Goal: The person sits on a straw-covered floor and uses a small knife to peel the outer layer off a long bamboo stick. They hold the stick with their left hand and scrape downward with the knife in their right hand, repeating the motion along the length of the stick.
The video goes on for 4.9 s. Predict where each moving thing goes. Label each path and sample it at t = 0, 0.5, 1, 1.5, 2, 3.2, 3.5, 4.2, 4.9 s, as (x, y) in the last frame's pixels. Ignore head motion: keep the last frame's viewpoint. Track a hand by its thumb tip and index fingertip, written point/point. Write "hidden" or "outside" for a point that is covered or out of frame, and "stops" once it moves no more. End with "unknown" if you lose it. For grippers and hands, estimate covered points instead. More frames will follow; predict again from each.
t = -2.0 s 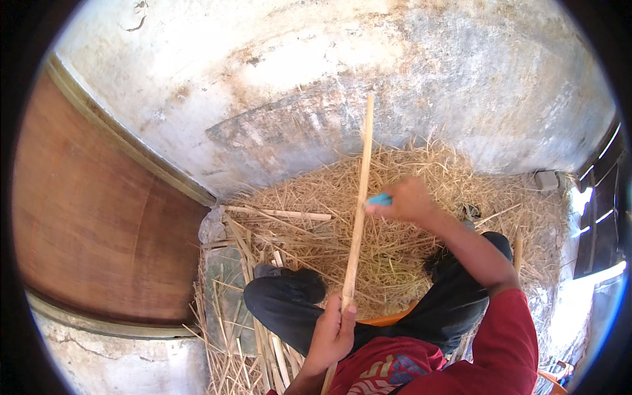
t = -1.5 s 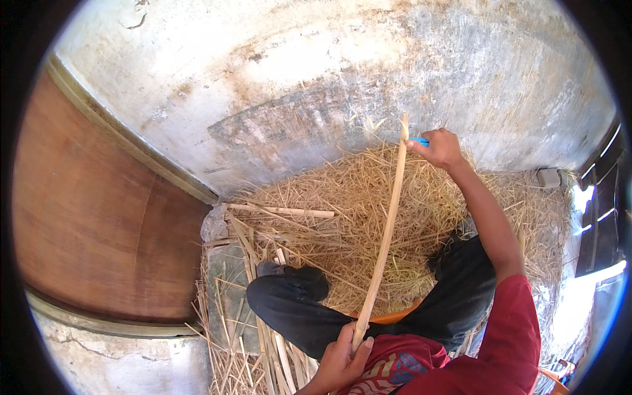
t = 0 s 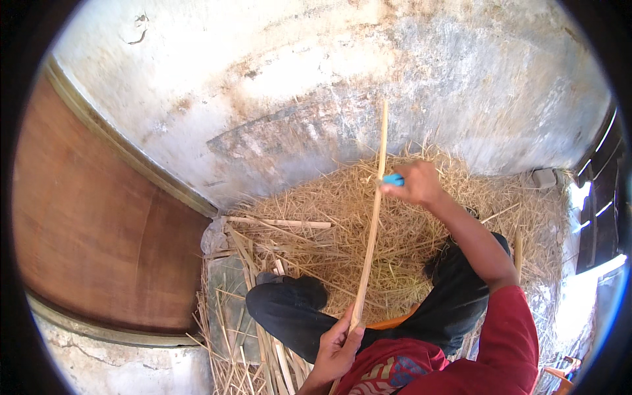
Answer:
long bamboo stick: (370, 250) (387, 257) (366, 244) (364, 246) (408, 259) (374, 253) (409, 257) (354, 249) (390, 256)
small blue-handled knife: (392, 180) (456, 133) (384, 203) (380, 210) (459, 132) (396, 180) (447, 133) (374, 213) (429, 141)
left hand: (363, 327)/(355, 302) (364, 348)/(360, 328) (361, 302)/(355, 279) (364, 308)/(355, 282) (370, 354)/(366, 331) (368, 321)/(359, 294) (368, 358)/(363, 333) (345, 309)/(358, 292) (365, 339)/(377, 327)
right hand: (381, 188)/(404, 182) (442, 124)/(453, 145) (375, 219)/(399, 208) (374, 217)/(399, 201) (443, 121)/(457, 143) (382, 188)/(403, 183) (432, 124)/(446, 147) (367, 221)/(392, 207) (416, 137)/(430, 153)

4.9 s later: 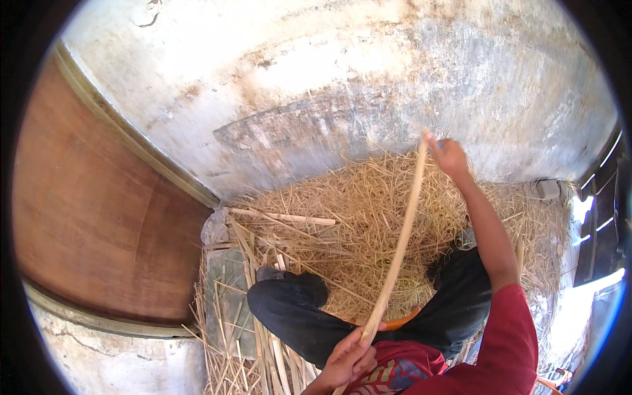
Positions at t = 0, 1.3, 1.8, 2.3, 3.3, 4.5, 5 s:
long bamboo stick: (398, 259) (359, 256) (386, 263) (356, 252) (400, 258) (380, 247) (363, 245)
small blue-handled knife: (439, 144) (372, 243) (420, 158) (375, 245) (454, 145) (410, 153) (416, 175)
left hand: (370, 342)/(381, 330) (356, 322)/(350, 298) (367, 345)/(361, 321) (347, 330)/(343, 305) (365, 356)/(366, 332) (364, 326)/(364, 301) (352, 319)/(353, 295)
right hand: (427, 140)/(439, 156) (368, 239)/(392, 232) (409, 154)/(427, 170) (368, 248)/(390, 237) (443, 132)/(450, 154) (400, 153)/(420, 161) (400, 175)/(421, 190)

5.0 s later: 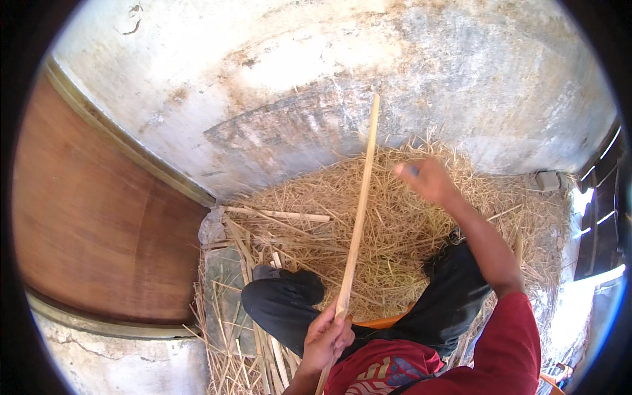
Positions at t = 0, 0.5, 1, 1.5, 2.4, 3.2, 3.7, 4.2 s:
long bamboo stick: (354, 245) (350, 244) (374, 253) (349, 255) (362, 249) (351, 247) (349, 255) (402, 265)
small blue-handled knife: (411, 171) (371, 214) (412, 142) (402, 178) (393, 160) (375, 201) (365, 233) (448, 124)
left hand: (342, 321)/(344, 295) (342, 316)/(340, 290) (354, 339)/(352, 311) (336, 333)/(336, 308) (352, 337)/(346, 310) (342, 324)/(336, 297) (347, 329)/(337, 303) (360, 360)/(358, 339)
right hand: (393, 171)/(416, 186) (361, 219)/(387, 211) (397, 137)/(418, 156) (388, 180)/(415, 193) (386, 163)/(406, 170) (360, 226)/(388, 215) (357, 237)/(385, 223) (432, 115)/(441, 137)

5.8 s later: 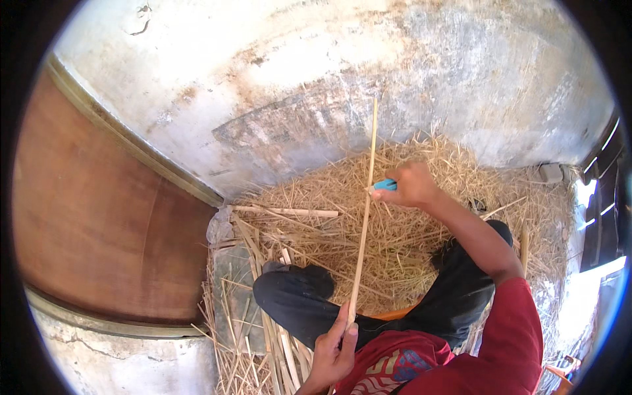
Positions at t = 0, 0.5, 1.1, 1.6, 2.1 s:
long bamboo stick: (362, 245) (415, 249) (373, 238) (367, 239) (397, 244)
small blue-handled knife: (384, 185) (447, 114) (395, 167) (385, 190) (433, 126)
left hand: (355, 330)/(346, 306) (364, 353)/(361, 334) (356, 310)/(357, 287) (360, 316)/(352, 290) (374, 333)/(370, 308)
right hand: (374, 206)/(394, 192) (430, 107)/(445, 130) (380, 190)/(402, 189) (374, 201)/(396, 191) (419, 123)/(441, 140)

